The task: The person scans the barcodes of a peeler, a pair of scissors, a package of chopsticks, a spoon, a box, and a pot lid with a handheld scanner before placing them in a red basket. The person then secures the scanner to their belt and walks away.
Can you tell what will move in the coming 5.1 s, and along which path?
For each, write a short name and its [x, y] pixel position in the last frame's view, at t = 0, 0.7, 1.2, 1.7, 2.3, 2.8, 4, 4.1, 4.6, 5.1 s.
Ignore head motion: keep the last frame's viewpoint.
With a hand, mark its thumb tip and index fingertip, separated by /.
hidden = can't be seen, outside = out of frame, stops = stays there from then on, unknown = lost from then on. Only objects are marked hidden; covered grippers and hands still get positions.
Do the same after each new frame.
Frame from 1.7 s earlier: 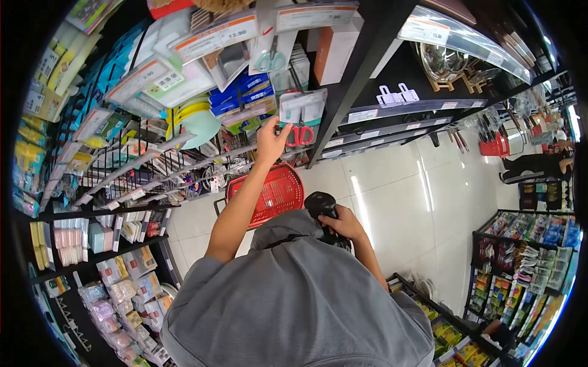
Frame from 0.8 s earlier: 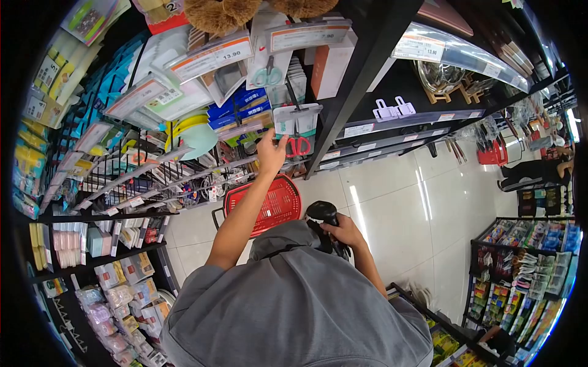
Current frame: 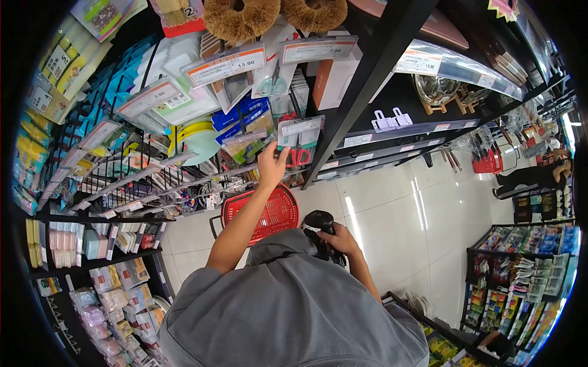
packaged red-handled scissors: [298, 142] [294, 127] [300, 116] hidden hidden hidden hidden hidden hidden hidden
black handheld barcode scanner: [322, 224] [321, 224] [327, 228] [313, 240] [294, 252] [296, 283] [244, 305] [232, 309] [252, 317] [262, 330]
left hand: [288, 150]/[283, 146] [284, 136]/[277, 132] [258, 215]/[253, 213] [240, 262]/[237, 267] [239, 275]/[237, 277] [253, 307]/[247, 306] [215, 337]/[218, 335] [215, 336]/[219, 337] [223, 364]/[230, 362] [231, 365]/[237, 365]
right hand: [319, 234]/[323, 233] [320, 233]/[323, 233] [324, 236]/[327, 238] [310, 248]/[315, 248] [291, 263]/[299, 258] [297, 293]/[301, 287] [249, 316]/[252, 308] [239, 319]/[242, 312] [254, 325]/[257, 325] [269, 338]/[267, 338]

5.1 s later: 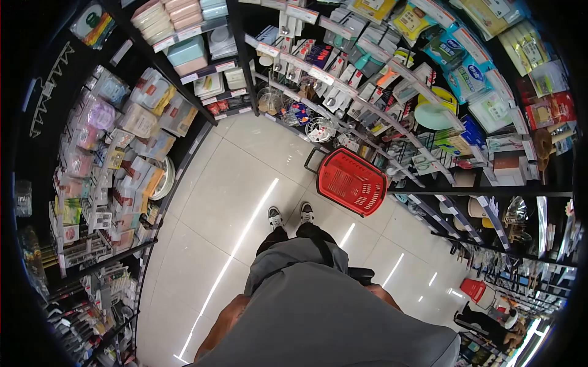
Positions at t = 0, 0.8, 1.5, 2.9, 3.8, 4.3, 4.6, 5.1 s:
black handheld barcode scanner: [362, 276] [366, 240] [317, 217] [293, 165] [304, 114] [293, 118] [291, 121] [287, 122]
spoon on white card: hidden hidden [300, 54] [300, 54] [300, 54] [292, 59] [287, 66] [263, 95]
left hand: [251, 295]/[256, 299] [256, 263]/[258, 267] [269, 234]/[256, 238] [266, 160]/[263, 162] [295, 85]/[283, 78] [293, 83]/[284, 76] [286, 92]/[279, 84] [258, 110]/[266, 99]
right hand: [366, 287]/[357, 286] [363, 252]/[363, 252] [320, 228]/[324, 226] [290, 172]/[290, 172] [293, 124]/[297, 116] [287, 129]/[290, 124] [285, 132]/[288, 125] [281, 135]/[283, 123]

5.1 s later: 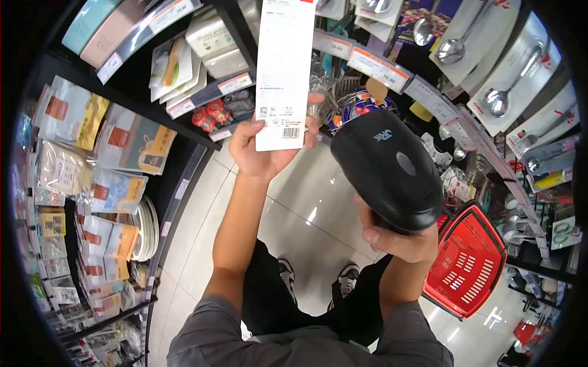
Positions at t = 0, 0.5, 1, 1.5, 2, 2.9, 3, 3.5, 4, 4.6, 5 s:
black handheld barcode scanner: [389, 172] [307, 173] [338, 158] [394, 184] [386, 180] [392, 183] [393, 184] [385, 191] [365, 226] [325, 222] [275, 214]
spoon on white card: [284, 72] [237, 87] [273, 76] outside outside outside outside stops
spoon on purple card: [427, 20] [427, 20] [427, 20] [427, 20] [427, 20] [427, 20] outside [404, 6] [393, 25] [210, 125] [210, 135]
left hand: [259, 120]/[292, 77] [200, 123]/[254, 84] [256, 119]/[264, 83] [374, 9]/outside [402, 9]/outside [434, 19]/outside [431, 16]/outside [404, 9]/[397, 7] [369, 37]/[362, 35] [207, 117]/[221, 134] [209, 126]/[211, 140]
right hand: [363, 238]/[369, 177] [302, 230]/[302, 210] [324, 222]/[320, 197] [375, 261]/[377, 234] [374, 252]/[373, 220] [378, 253]/[379, 215] [381, 252]/[384, 216] [376, 257]/[380, 224] [358, 292]/[368, 254] [321, 276]/[337, 222] [285, 270]/[276, 232]

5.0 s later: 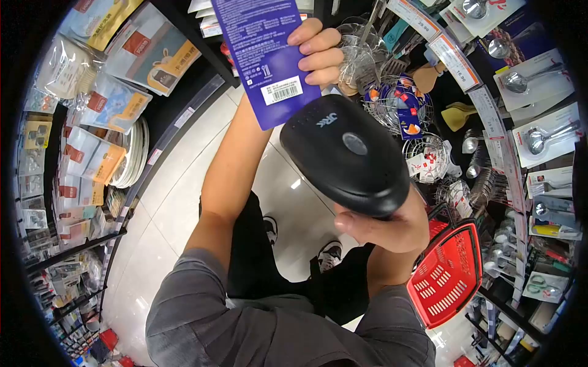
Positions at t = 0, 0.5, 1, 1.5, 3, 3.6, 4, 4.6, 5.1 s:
black handheld barcode scanner: [346, 156] [356, 198] [433, 231] [468, 227] [462, 222] [341, 175] [359, 173] [330, 181] [332, 206]
spoon on purple card: [266, 50] [374, 32] [524, 52] [527, 42] [519, 41] [519, 41] hidden hidden hidden
left hand: [294, 28]/[287, 46] [348, 44]/[350, 53] [517, 46]/[506, 46] [523, 36]/[511, 33] [385, 132]/[391, 119] [334, 174]/[338, 165] [321, 180]/[326, 165] [317, 180]/[338, 166] [322, 202]/[339, 189]
right hand: [341, 229]/[338, 179] [361, 273]/[354, 211] [413, 299]/[429, 221] [440, 293]/[462, 230] [431, 289]/[458, 229] [343, 227]/[357, 184] [350, 194]/[359, 185] [339, 208]/[342, 196] [340, 233]/[344, 219]

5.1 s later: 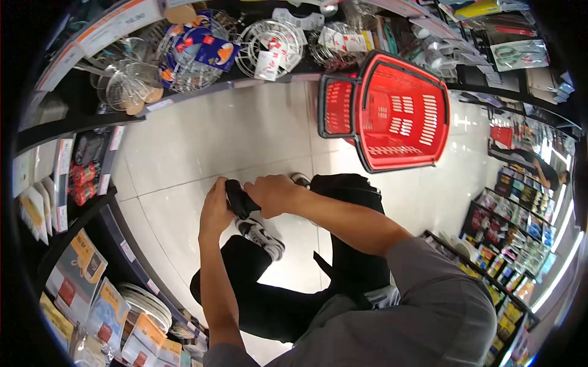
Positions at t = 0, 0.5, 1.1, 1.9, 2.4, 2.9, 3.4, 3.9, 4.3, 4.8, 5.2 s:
black handheld barcode scanner: [240, 199] [296, 261] [426, 305] [448, 296] [446, 294] [476, 271] [483, 244] [512, 207] [505, 212] [520, 191] [521, 193]
left hand: [232, 203]/[229, 182] [287, 256]/[288, 246] [256, 338]/[256, 331] [474, 273]/[471, 266] unknown
right hand: [267, 210]/[258, 195] [320, 265]/[313, 252] [419, 326]/[417, 312] [441, 308]/[441, 299] [445, 300]/[437, 300] [475, 274]/[472, 270] [482, 248]/[480, 249] [511, 212]/[510, 211] [505, 216]/[501, 217] [520, 198]/[517, 196] [521, 199]/[519, 199]

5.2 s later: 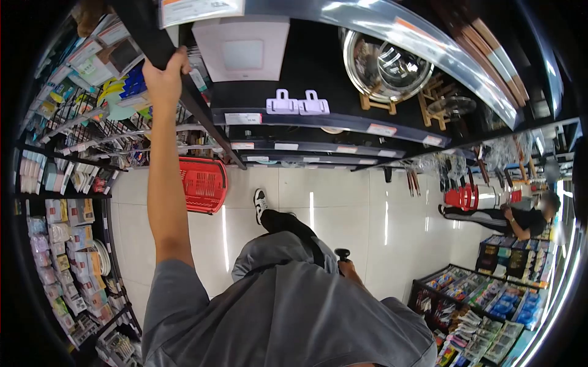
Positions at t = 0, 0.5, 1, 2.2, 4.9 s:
black handheld barcode scanner: [343, 255] [320, 219] [325, 221] [335, 259] hidden
white and pink box: [241, 50] [241, 50] [241, 50] [241, 50] [257, 74]
left hand: [182, 50]/[182, 54] [181, 55]/[182, 56] [185, 55]/[182, 54] [186, 53]/[178, 52] [276, 119]/[242, 81]
right hand: [338, 262]/[339, 263] [316, 228]/[316, 228] [320, 230]/[321, 229] [329, 261]/[327, 261] unknown

